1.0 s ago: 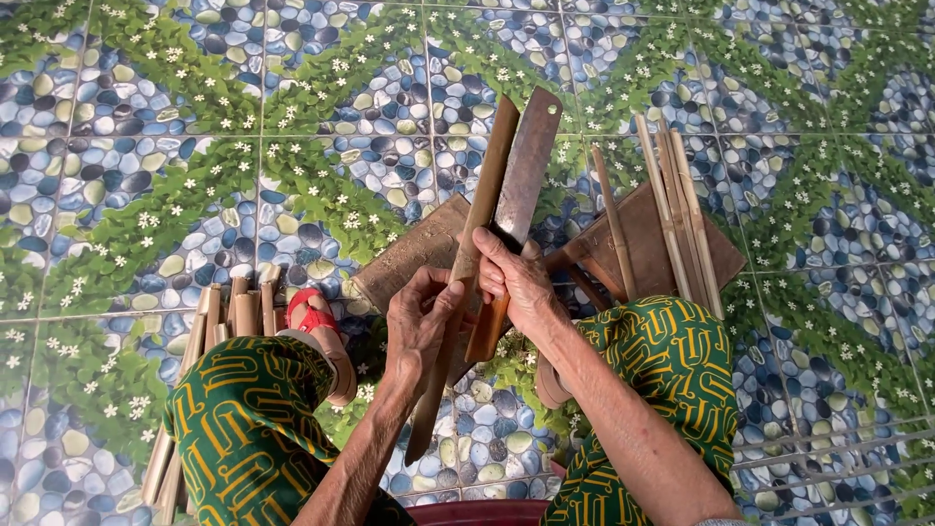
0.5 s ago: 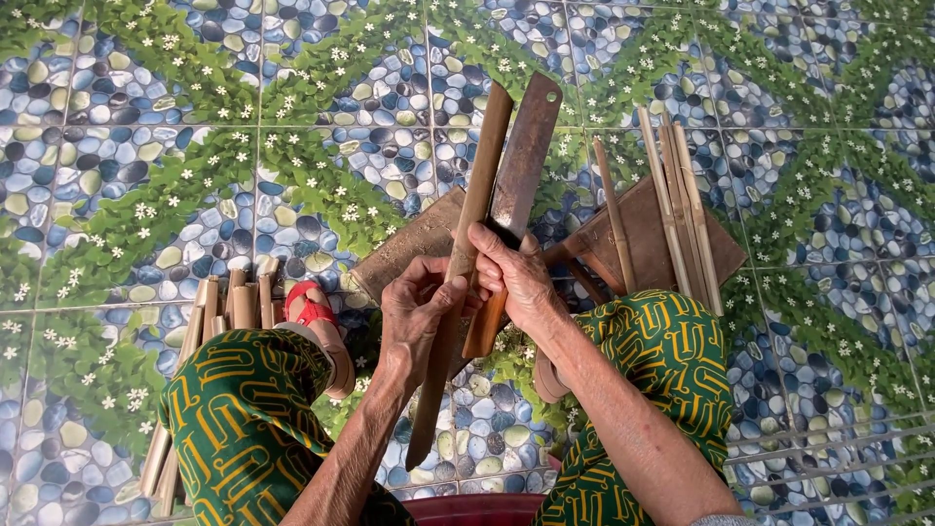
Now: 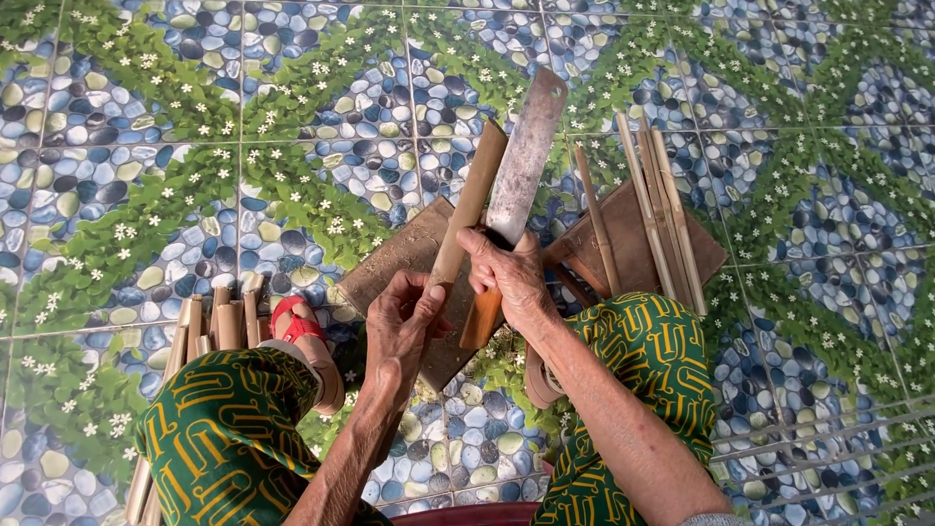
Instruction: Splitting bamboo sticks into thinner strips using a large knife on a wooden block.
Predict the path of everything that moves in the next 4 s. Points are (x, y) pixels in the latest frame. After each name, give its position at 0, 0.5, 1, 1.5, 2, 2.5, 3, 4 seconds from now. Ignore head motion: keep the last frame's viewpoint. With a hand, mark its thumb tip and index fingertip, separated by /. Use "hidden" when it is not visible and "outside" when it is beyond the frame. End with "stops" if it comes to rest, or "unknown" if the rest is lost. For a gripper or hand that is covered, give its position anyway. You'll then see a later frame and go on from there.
long split bamboo stick: (437, 292) (452, 302) (455, 301) (451, 304) (468, 324) (484, 302) (483, 299) (488, 276)
large knife with orange wooden handle: (510, 209) (570, 192) (568, 186) (562, 195) (592, 190) (613, 184) (604, 187) (655, 182)
left hand: (441, 283)/(444, 296) (458, 303)/(453, 306) (461, 316)/(457, 278) (463, 312)/(459, 329) (431, 284)/(481, 284) (428, 304)/(434, 265) (438, 293)/(432, 283) (449, 328)/(461, 333)
right hand: (458, 233)/(476, 255) (513, 191)/(526, 224) (531, 192)/(516, 182) (513, 202)/(529, 227) (555, 181)/(546, 197) (579, 176)/(566, 190) (570, 174)/(573, 207) (632, 162)/(626, 172)

